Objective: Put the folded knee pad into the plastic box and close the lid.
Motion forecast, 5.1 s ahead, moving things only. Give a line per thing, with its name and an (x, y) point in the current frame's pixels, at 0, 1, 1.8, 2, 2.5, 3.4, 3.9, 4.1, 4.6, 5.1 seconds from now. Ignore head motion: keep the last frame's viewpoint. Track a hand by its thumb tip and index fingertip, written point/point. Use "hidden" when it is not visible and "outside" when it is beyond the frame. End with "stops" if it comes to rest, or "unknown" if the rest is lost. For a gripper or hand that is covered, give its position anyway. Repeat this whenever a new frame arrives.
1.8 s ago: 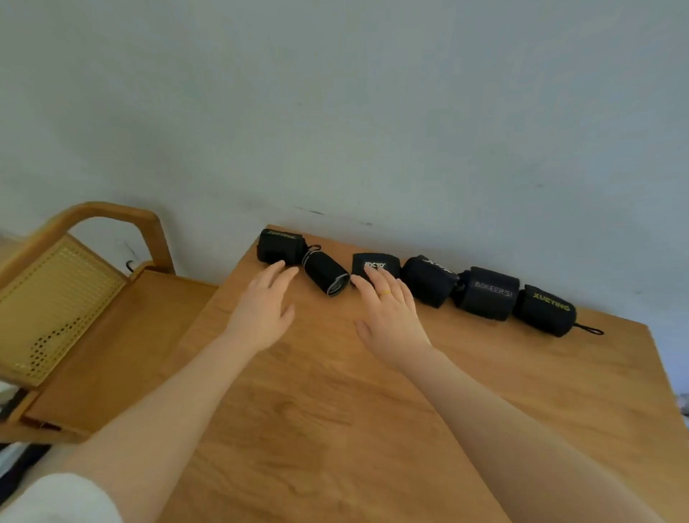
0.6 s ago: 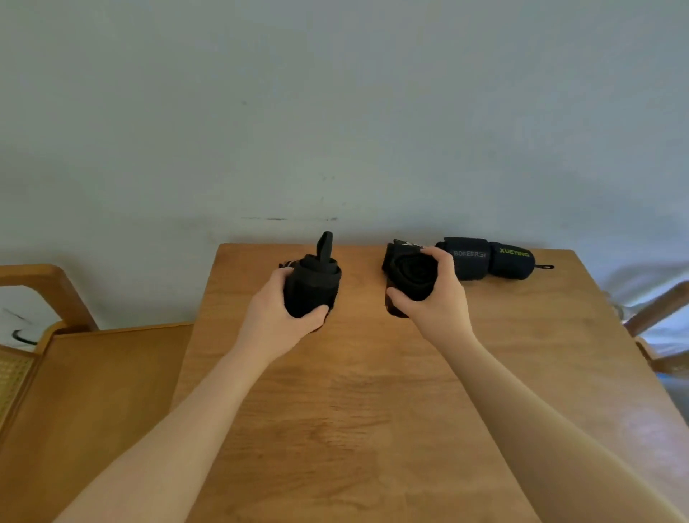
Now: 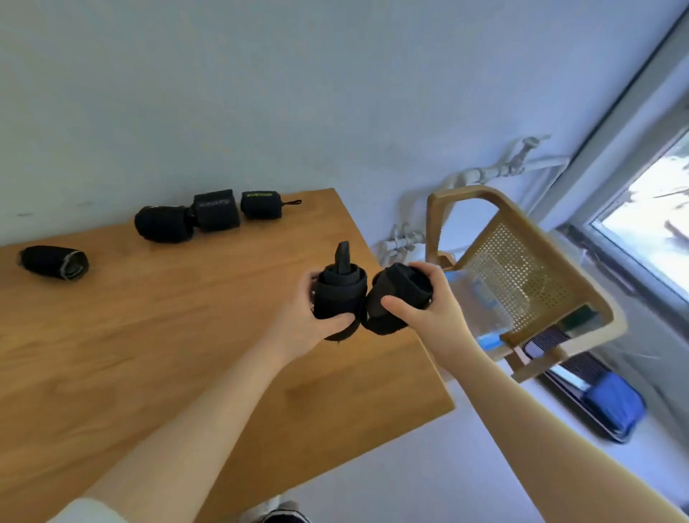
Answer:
black rolled knee pad with yellow lettering: (339, 300) (495, 288) (473, 332) stops
black rolled knee pad with white logo: (396, 298) (528, 290) (484, 327) stops
black rolled knee pad with grey trim: (54, 262) (54, 262) (54, 262) (54, 262) (54, 262) (54, 262) (72, 267) (89, 278) (115, 293) (351, 272)
black rolled knee pad with white markings: (165, 223) (165, 223) (165, 223) (165, 223) (165, 223) (165, 223) (161, 229) (147, 248) (152, 271) (395, 297)
left hand: (353, 315)/(338, 270) (499, 298)/(489, 281) (475, 333)/(469, 319) (475, 315)/(469, 301) (370, 291)/(358, 271) (48, 279)/(40, 262) (53, 246)/(32, 248) (76, 263)/(59, 253) (105, 302)/(106, 272) (351, 288)/(348, 253)
right hand: (381, 299)/(404, 264) (525, 301)/(532, 283) (482, 327)/(474, 318) (487, 308)/(477, 297) (397, 269)/(382, 254) (114, 245)/(111, 230) (152, 241)/(148, 212) (137, 254)/(126, 235) (136, 285)/(156, 250) (385, 295)/(417, 273)

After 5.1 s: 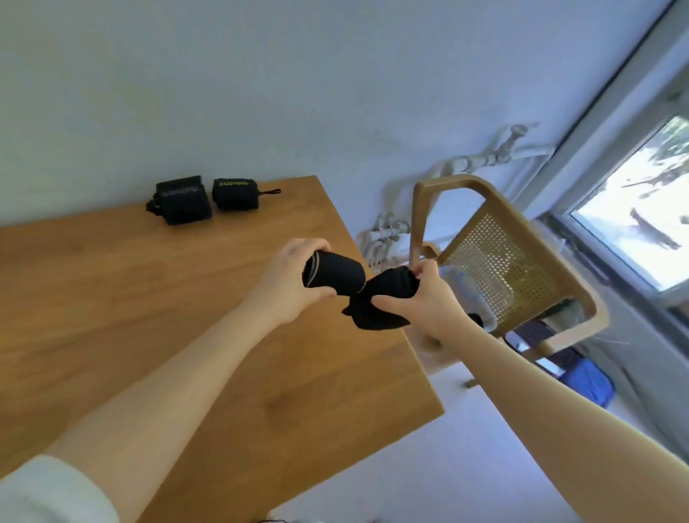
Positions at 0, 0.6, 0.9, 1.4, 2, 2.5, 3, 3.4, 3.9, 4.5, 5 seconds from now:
black rolled knee pad with grey trim: (335, 273) (469, 268) (452, 270) (445, 314) stops
black rolled knee pad with white markings: (383, 299) (531, 274) (489, 277) (456, 307) stops
dark rolled BOKEERSI knee pad: (181, 201) (181, 201) (181, 201) (181, 201) (181, 201) (181, 201) (181, 201) (181, 201) (184, 197) (282, 203) (486, 227)
black rolled XUEYING knee pad: (236, 194) (236, 194) (236, 194) (236, 194) (236, 194) (236, 194) (236, 194) (236, 194) (226, 201) (367, 221) (520, 239)
left hand: (335, 291)/(332, 252) (464, 272)/(467, 252) (456, 272)/(442, 259) (451, 327)/(439, 310) (464, 317)/(447, 289) (389, 258)/(375, 238) (169, 303)/(154, 272) (146, 231)/(123, 195) (193, 224)/(175, 182) (288, 225)/(279, 187) (468, 247)/(445, 215)
right hand: (373, 297)/(407, 273) (530, 269)/(548, 263) (486, 275)/(497, 265) (462, 319)/(450, 300) (470, 309)/(458, 284) (393, 250)/(372, 230) (265, 270)/(244, 245) (221, 208)/(207, 178) (219, 215)/(219, 185) (353, 210)/(374, 196) (514, 243)/(521, 219)

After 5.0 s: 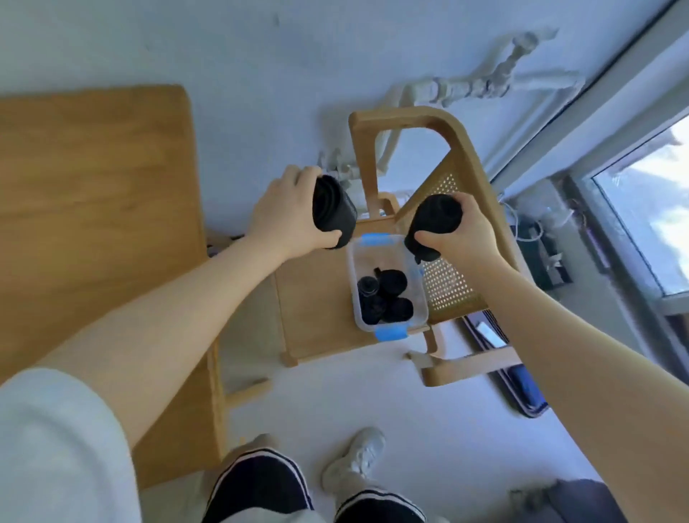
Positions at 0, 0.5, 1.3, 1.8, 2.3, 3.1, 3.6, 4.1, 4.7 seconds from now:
dark rolled BOKEERSI knee pad: (334, 210) (376, 231) (377, 256) (361, 247) stops
black rolled XUEYING knee pad: (433, 225) (408, 234) (397, 251) (384, 241) stops
clear plastic lid with blue handle: (439, 275) (439, 275) (439, 275) (439, 275) (426, 239) (400, 259) (379, 271) stops
left hand: (339, 231)/(318, 175) (374, 249)/(366, 214) (375, 278)/(366, 250) (379, 300)/(371, 256) (370, 274)/(356, 244) (344, 248)/(350, 260) (361, 260)/(346, 250) (367, 277)/(351, 230) (366, 277)/(354, 231)
right hand: (419, 232)/(445, 194) (406, 247)/(416, 222) (389, 268)/(400, 248) (385, 286)/(391, 253) (415, 236)/(408, 226) (370, 269)/(380, 246) (408, 258)/(410, 260) (384, 252)/(389, 211) (372, 227)/(368, 222)

